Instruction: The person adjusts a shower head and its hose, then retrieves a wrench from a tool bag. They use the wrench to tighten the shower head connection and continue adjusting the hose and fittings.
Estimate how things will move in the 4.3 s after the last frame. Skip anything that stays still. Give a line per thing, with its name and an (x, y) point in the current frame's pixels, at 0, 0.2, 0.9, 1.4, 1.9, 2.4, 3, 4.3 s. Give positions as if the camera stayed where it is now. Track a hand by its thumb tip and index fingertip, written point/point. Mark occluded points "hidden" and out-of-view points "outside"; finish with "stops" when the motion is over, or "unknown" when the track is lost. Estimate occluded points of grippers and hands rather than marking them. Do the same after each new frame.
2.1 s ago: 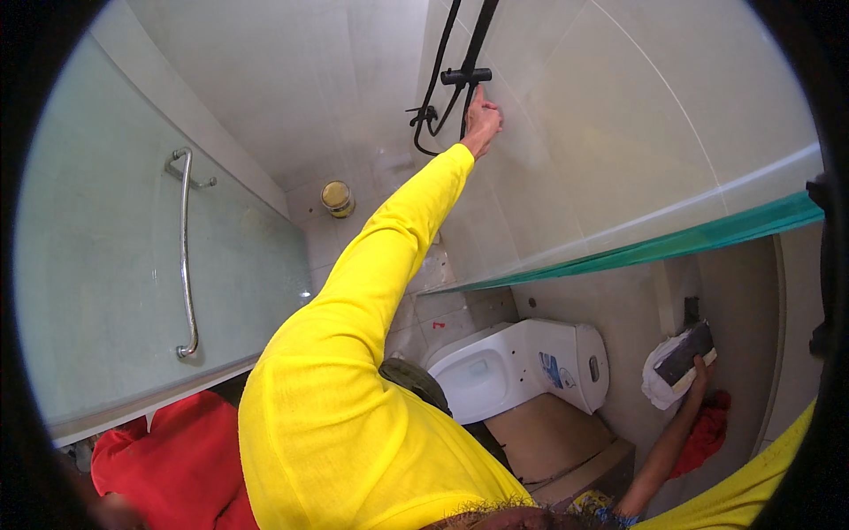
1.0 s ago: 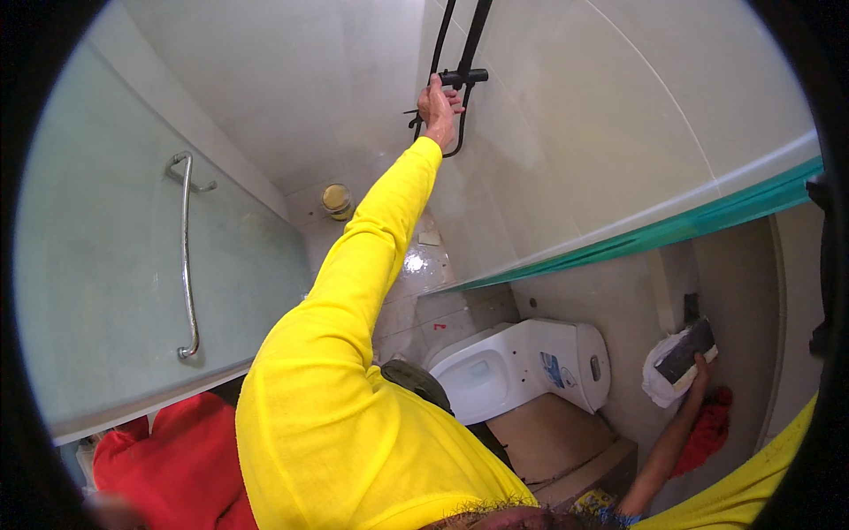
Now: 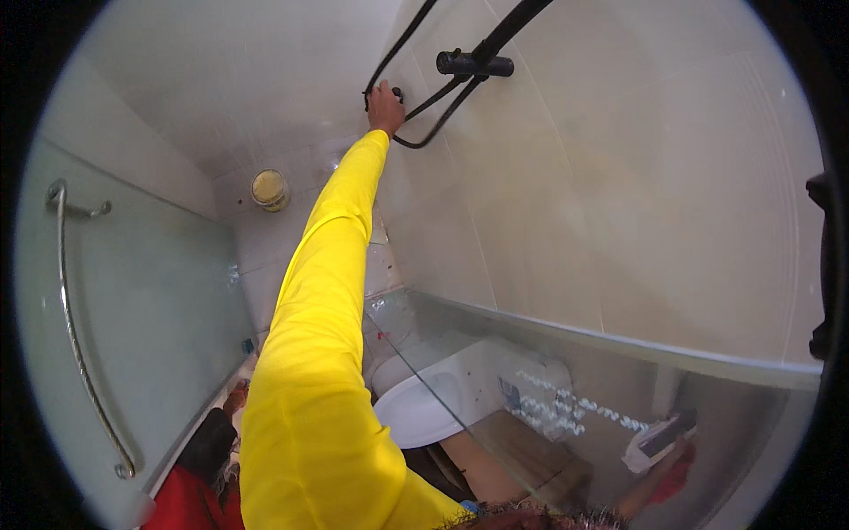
left hand: (395, 98)/(388, 82) (394, 93)/(396, 85) (400, 92)/(393, 86) (401, 92)/(397, 90) (400, 94)/(392, 87) (400, 116)/(391, 100) (465, 78)/(453, 73) (467, 118)/(456, 79)

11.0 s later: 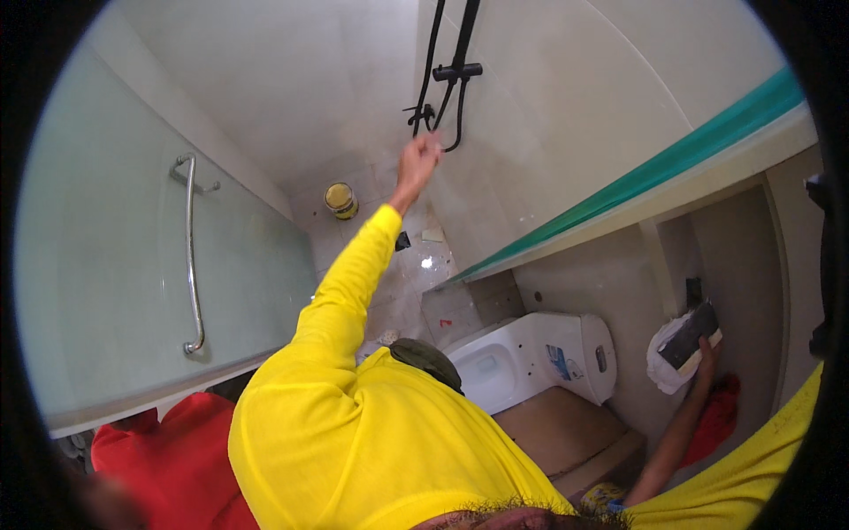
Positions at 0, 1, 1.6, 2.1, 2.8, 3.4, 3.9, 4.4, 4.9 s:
left hand: (435, 148)/(435, 144) (346, 303)/(349, 292) (341, 323)/(336, 304) (329, 366)/(323, 353) (332, 435)/(331, 432) (308, 465)/(298, 464) (282, 470)/(279, 468) (271, 489)/(270, 486) (216, 467)/(217, 461)
right hand: (704, 337)/(710, 324) (616, 251)/(642, 228) (351, 335)/(337, 331) (379, 301)/(383, 302) (323, 356)/(325, 355) (268, 394)/(274, 393) (241, 407)/(247, 407) (214, 420)/(215, 416) (197, 405)/(202, 403)

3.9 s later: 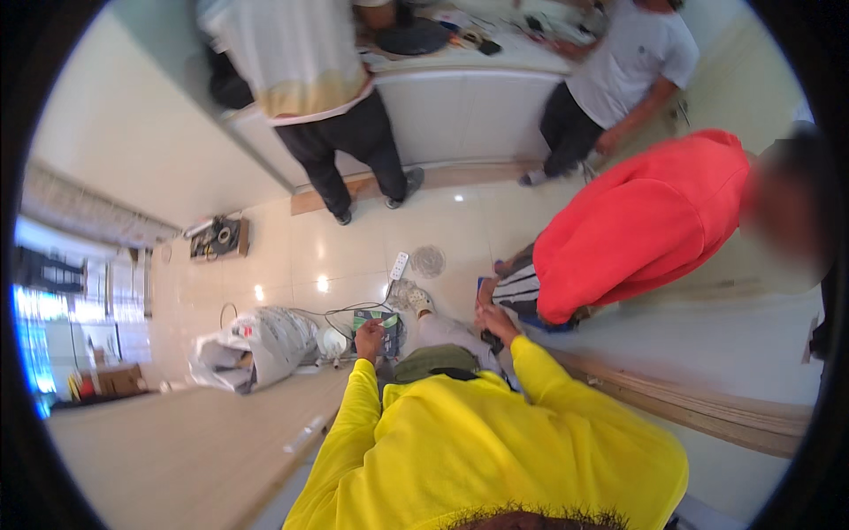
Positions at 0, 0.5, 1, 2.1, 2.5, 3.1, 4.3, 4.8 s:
left hand: (379, 326)/(379, 317) (344, 291)/(346, 285) (374, 202)/(381, 204) (500, 184)/(507, 187) (547, 210)/(555, 214) (559, 253)/(560, 258) (562, 286)/(560, 288) (549, 278)/(548, 278)
right hand: (477, 307)/(472, 310) (462, 255)/(464, 253) (485, 234)/(484, 239) (535, 239)/(535, 243) (538, 270)/(537, 270) (561, 308)/(551, 316) (531, 325)/(533, 332) (550, 309)/(556, 323)

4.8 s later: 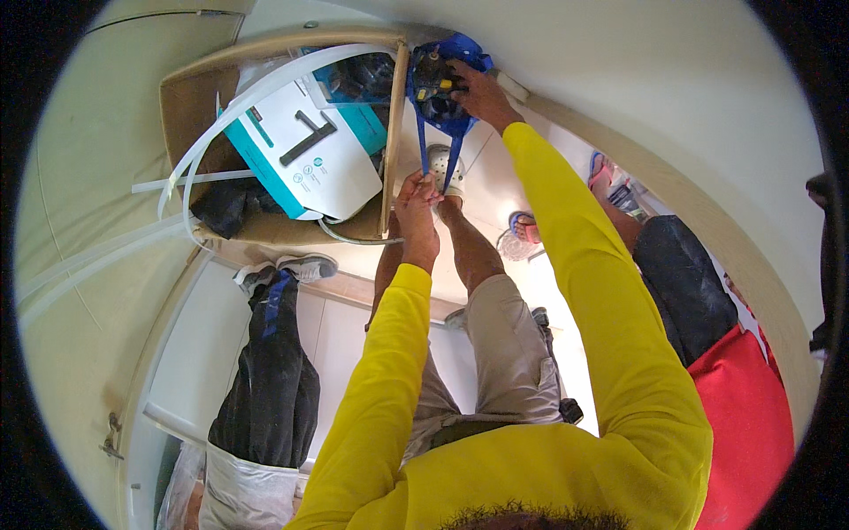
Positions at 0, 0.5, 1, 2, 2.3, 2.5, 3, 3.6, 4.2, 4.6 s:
blue fabric tool bag: (448, 85) (449, 83) (451, 80) (448, 85) (446, 88) (444, 83) (444, 86) (445, 85) (449, 115) (455, 107)
black and yellow cordless drill: (435, 82) (443, 97) (477, 116) (355, 142) (354, 144) (354, 153) stops
left hand: (429, 178)/(427, 172) (420, 174)/(418, 169) (426, 176)/(424, 169) (433, 172)/(429, 163) (422, 180)/(423, 165) (428, 164)/(428, 154) (417, 152)/(415, 140) (429, 158)/(424, 145) (434, 149)/(427, 136) (441, 157)/(430, 143)
right hand: (444, 95)/(448, 58) (449, 109)/(454, 87) (505, 125)/(505, 105) (342, 187)/(320, 174) (337, 174)/(322, 161) (437, 91)/(444, 76) (449, 101)/(447, 81) (442, 76)/(427, 58) (475, 124)/(465, 105) (453, 93)/(442, 67)

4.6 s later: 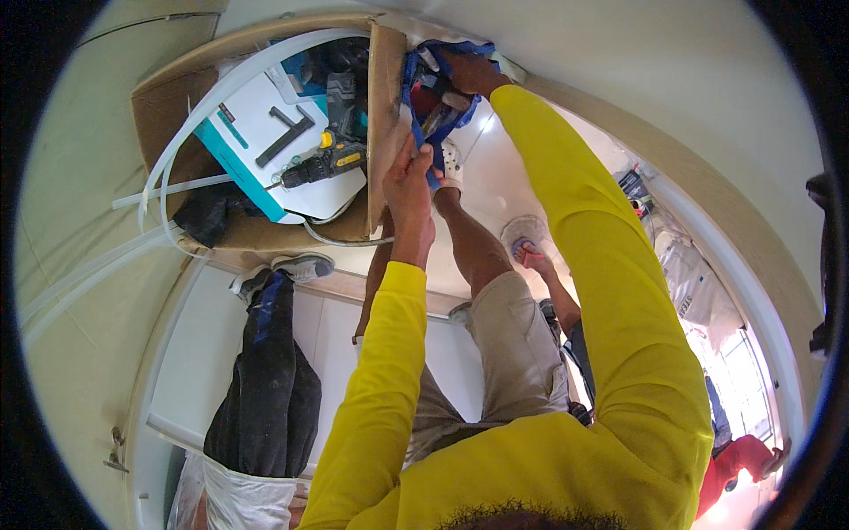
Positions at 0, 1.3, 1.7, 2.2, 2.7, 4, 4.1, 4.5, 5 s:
blue fabric tool bag: (444, 90) (438, 83) (437, 88) (441, 82) (463, 92) (463, 92) (463, 92) hidden hidden
silver adjustable wrench: hidden hidden hidden (427, 76) (557, 332) (751, 306) (755, 294) (783, 242) hidden
left hand: (430, 147)/(418, 132) (417, 137)/(405, 122) (419, 142)/(408, 128) (416, 137)/(394, 115) (513, 371)/(520, 362) unknown
right hand: (445, 76)/(431, 48) (437, 64)/(431, 56) (438, 72)/(434, 62) (478, 94)/(473, 80) (572, 337)/(545, 327) (755, 307)/(747, 299) (758, 294)/(751, 286) (784, 243)/(778, 240) unknown

